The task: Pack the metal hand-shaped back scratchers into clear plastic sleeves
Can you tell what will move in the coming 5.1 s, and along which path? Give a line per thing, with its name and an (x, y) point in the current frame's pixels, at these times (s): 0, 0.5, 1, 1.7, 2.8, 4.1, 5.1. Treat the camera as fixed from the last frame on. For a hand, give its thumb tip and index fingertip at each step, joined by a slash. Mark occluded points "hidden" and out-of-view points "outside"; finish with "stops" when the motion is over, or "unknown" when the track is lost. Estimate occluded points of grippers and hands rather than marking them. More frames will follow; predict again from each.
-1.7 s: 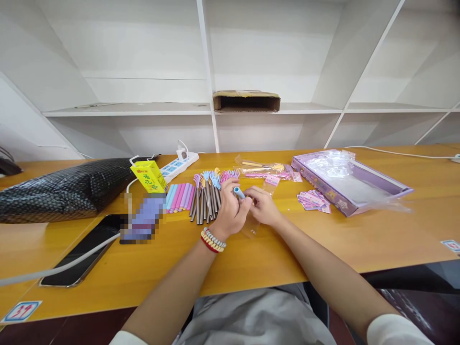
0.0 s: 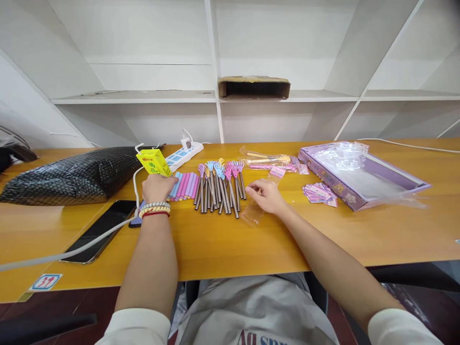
clear plastic sleeve: (257, 206) (257, 206) (257, 206) (256, 206) (257, 206) (285, 218) (253, 243)
pink paper label card: (277, 172) (277, 173) (277, 172) (277, 172) (276, 172) (268, 180) (263, 192)
left hand: (182, 178)/(172, 182) (181, 180)/(173, 182) (180, 179)/(172, 181) (185, 179)/(175, 182) (183, 173)/(178, 174) (254, 202)/(253, 196) (258, 194)/(260, 188)
right hand: (248, 190)/(248, 193) (247, 190)/(248, 194) (247, 191)/(248, 195) (247, 192)/(248, 195) (247, 192)/(247, 195) (268, 182)/(271, 176) (267, 178)/(268, 195)

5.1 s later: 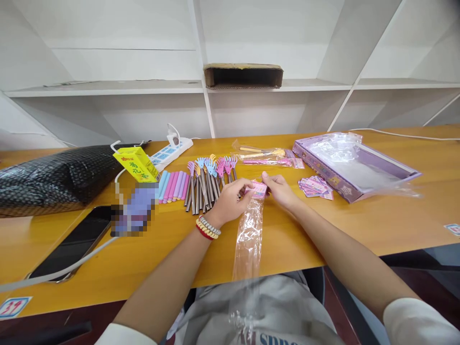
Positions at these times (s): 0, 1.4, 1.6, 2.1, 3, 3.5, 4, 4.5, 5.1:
clear plastic sleeve: (249, 244) (241, 243) (242, 243) (246, 252) (256, 193) (340, 115) hidden hidden hidden
pink paper label card: (258, 190) (315, 167) (316, 182) hidden hidden hidden hidden hidden hidden
yellow telescopic back scratcher: (264, 154) (264, 154) (264, 154) (264, 154) (264, 154) (264, 154) (264, 154) (254, 156) (261, 149)
clear plastic sleeve with pink label: (268, 154) (268, 154) (268, 154) (268, 154) (268, 154) (268, 154) (268, 154) (257, 156) (264, 149)
left hand: (253, 192)/(255, 185) (247, 191)/(249, 171) (249, 192)/(251, 173) (255, 198)/(254, 179) (234, 172)/(226, 167) (245, 187)/(242, 173) (245, 188)/(245, 178) (243, 189)/(245, 182) (244, 190)/(246, 183)
right hand: (262, 174)/(264, 192) (319, 160)/(320, 162) (320, 174)/(321, 175) (259, 194)/(261, 197) (263, 212)/(254, 186) (339, 135)/(344, 127) (321, 153)/(329, 150) (267, 158)/(263, 156) (281, 150)/(275, 149)

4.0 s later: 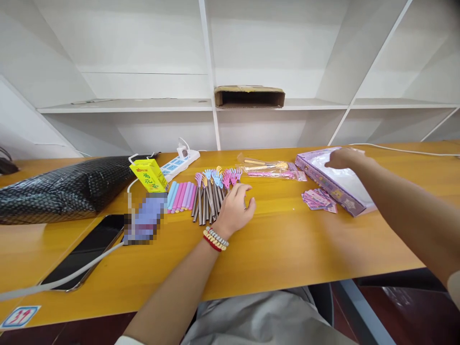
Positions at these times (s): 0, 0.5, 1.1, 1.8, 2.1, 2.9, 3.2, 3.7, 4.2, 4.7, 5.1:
yellow telescopic back scratcher: (267, 168) (259, 168) (266, 162) (269, 192) (267, 200) (257, 171) (259, 176) (237, 176) (230, 180) (232, 185) (243, 189)
clear plastic sleeve with pink label: (271, 168) (262, 168) (269, 162) (267, 193) (263, 197) (252, 163) (255, 167) (223, 162) (214, 164) (213, 168) (211, 173)
left hand: (251, 199)/(252, 190) (249, 200)/(251, 193) (251, 201)/(252, 194) (251, 194)/(251, 197) (262, 206)/(258, 205) (253, 194)/(246, 191) (257, 198)/(249, 185) (248, 188)/(244, 182) (243, 183)/(238, 181) (238, 180)/(236, 180) (227, 176)/(226, 175)
right hand: (324, 166)/(331, 164) (271, 171)/(267, 168) (285, 163)/(279, 162) (277, 182)/(271, 183) (270, 188)/(269, 176) (254, 210)/(251, 205) (256, 213)/(259, 212) (256, 208)/(257, 200) (257, 205)/(258, 204) (253, 208)/(254, 206) (265, 206)/(265, 203)

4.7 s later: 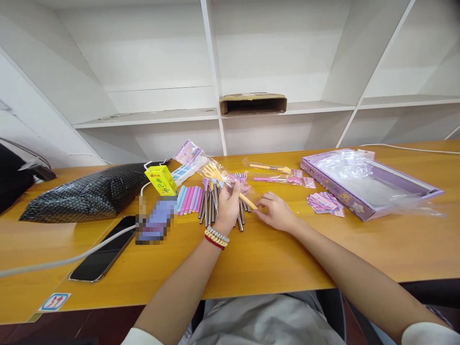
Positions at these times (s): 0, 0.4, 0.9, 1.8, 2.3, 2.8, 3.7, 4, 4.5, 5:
yellow telescopic back scratcher: (231, 188) (242, 192) (242, 192) (297, 203) (295, 229) (295, 213) (264, 200) (253, 189) (256, 203) (255, 216)
clear plastic sleeve with pink label: (214, 172) (213, 177) (209, 175) (248, 210) (248, 230) (269, 204) stops
left hand: (240, 183)/(239, 184) (230, 179)/(229, 179) (230, 179)/(230, 181) (241, 187)/(241, 186) (259, 215)/(269, 203) (260, 208)/(260, 191) (267, 209)/(267, 194) (249, 191)/(252, 187) (251, 192)/(254, 196) (267, 205)/(266, 214)
right hand: (256, 210)/(258, 209) (269, 208)/(269, 206) (266, 209)/(266, 208) (301, 169)/(300, 175) (268, 196)/(267, 198) (280, 186)/(288, 186) (281, 180)/(285, 187) (272, 193)/(278, 201) (270, 224)/(276, 238) (272, 198)/(271, 206)

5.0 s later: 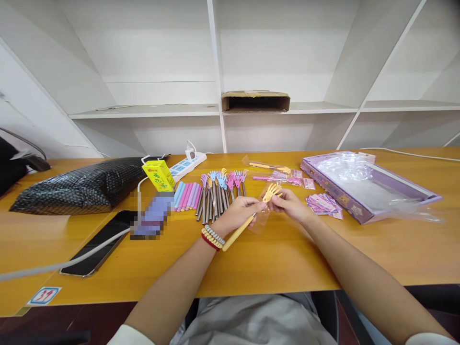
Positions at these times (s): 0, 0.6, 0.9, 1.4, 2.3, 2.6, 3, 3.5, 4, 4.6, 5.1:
yellow telescopic back scratcher: (253, 216) (260, 208) (258, 201) (260, 194) (297, 180) (289, 179) (291, 181) (287, 181) (277, 178) (273, 182) (265, 184)
left hand: (266, 204)/(265, 214) (267, 210)/(269, 216) (261, 204)/(263, 206) (255, 197)/(253, 201) (194, 180)/(193, 190) (190, 179)/(189, 188) (186, 180)/(187, 188) (184, 182)/(186, 188) (181, 180)/(183, 186) (186, 180)/(187, 188) (216, 182)/(214, 193)
right hand: (271, 198)/(270, 206) (271, 190)/(272, 209) (280, 184)/(267, 198) (286, 178)/(283, 195) unknown

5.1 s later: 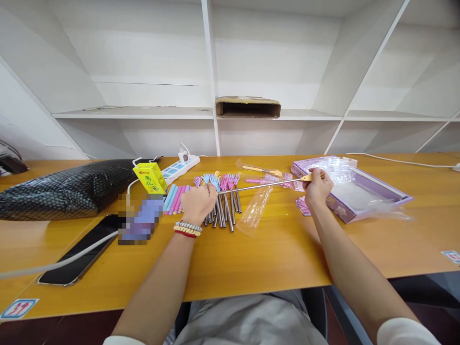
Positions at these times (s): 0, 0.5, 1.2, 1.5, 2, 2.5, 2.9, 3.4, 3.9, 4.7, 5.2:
yellow telescopic back scratcher: (257, 187) (246, 198) (248, 197) (246, 197) (248, 193) (255, 179) (284, 179) (290, 178) (284, 182) (275, 185) (249, 193)
left hand: (210, 185)/(207, 196) (235, 194)/(230, 204) (247, 203)/(240, 203) (242, 201)/(236, 203) (236, 198)/(231, 199) (206, 188)/(201, 192) (179, 187)/(177, 192) (187, 185)/(186, 189) (184, 187)/(182, 191) (215, 196)/(213, 199) (225, 200)/(222, 202)
right hand: (317, 167)/(311, 172) (269, 185)/(267, 186) (266, 186)/(265, 186) (264, 188)/(261, 192) (275, 181)/(270, 185) (317, 163)/(311, 168) (405, 162)/(388, 169) (422, 164)/(402, 175) (404, 174)/(396, 176) (343, 164)/(341, 170) (282, 175)/(279, 181)

